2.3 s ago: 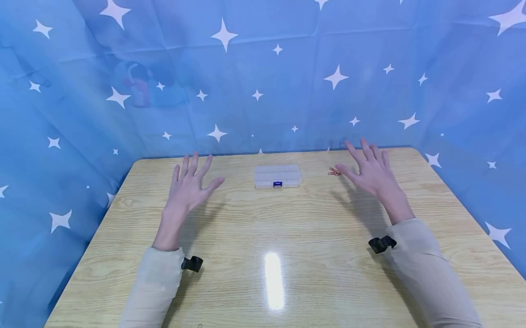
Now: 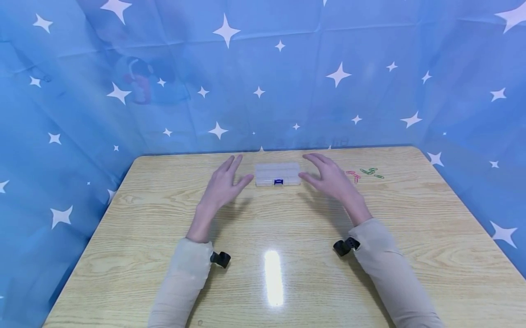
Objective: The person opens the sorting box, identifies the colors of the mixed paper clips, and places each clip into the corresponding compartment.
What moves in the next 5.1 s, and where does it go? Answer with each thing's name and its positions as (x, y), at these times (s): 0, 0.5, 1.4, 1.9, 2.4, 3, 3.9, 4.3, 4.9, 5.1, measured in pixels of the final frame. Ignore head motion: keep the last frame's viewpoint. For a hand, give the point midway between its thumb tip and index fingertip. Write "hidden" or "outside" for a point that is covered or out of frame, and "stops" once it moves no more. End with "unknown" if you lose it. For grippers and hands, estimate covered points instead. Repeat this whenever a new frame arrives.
right hand: (307, 165) (300, 169) (290, 178) (290, 180) (289, 181) (288, 181) (289, 184) (292, 179) (302, 174) (303, 174)

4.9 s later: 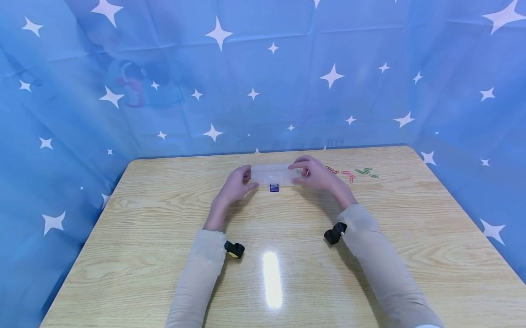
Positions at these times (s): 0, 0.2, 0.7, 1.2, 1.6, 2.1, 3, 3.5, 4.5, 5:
right hand: (297, 175) (298, 175) (298, 169) (297, 164) (298, 158) (298, 155) (300, 159) (300, 160) (305, 157) (310, 155)

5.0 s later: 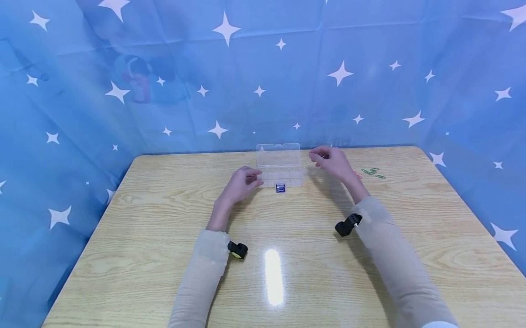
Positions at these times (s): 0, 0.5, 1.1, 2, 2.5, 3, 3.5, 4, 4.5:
red paper clip: (341, 172) (341, 172) (341, 172) (341, 172) (340, 173) (340, 172) (338, 170) (333, 167) (323, 165)
right hand: (317, 154) (325, 156) (335, 159) (349, 169) (351, 173) (351, 173) (350, 170) (343, 167) (334, 166)

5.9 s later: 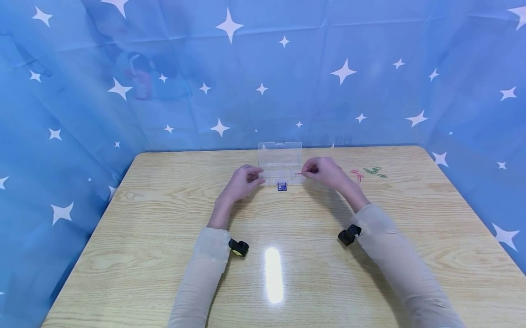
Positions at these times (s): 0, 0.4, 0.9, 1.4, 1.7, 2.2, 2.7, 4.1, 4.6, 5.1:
right hand: (310, 174) (308, 175) (307, 173) (314, 168) (321, 166) (333, 163) (343, 164) (347, 172) stops

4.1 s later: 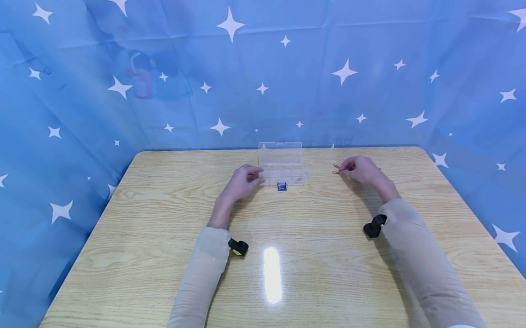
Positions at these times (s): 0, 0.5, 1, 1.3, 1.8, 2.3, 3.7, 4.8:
red paper clip: (336, 172) (336, 171) (334, 169) (331, 167) (324, 165) (315, 166) (299, 177) (297, 179)
right hand: (347, 172) (347, 173) (346, 170) (343, 168) (335, 166) (327, 167) (310, 174) (318, 167)

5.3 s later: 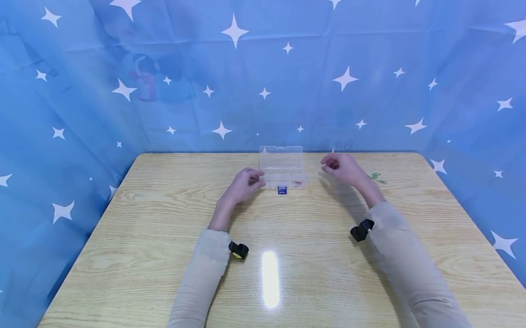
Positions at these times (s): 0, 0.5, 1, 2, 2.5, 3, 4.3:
red paper clip: hidden hidden (337, 171) (336, 171) (334, 169) (332, 167) (303, 172)
right hand: (329, 166) (339, 164) (346, 169) (346, 173) (345, 172) (341, 169) (314, 174)

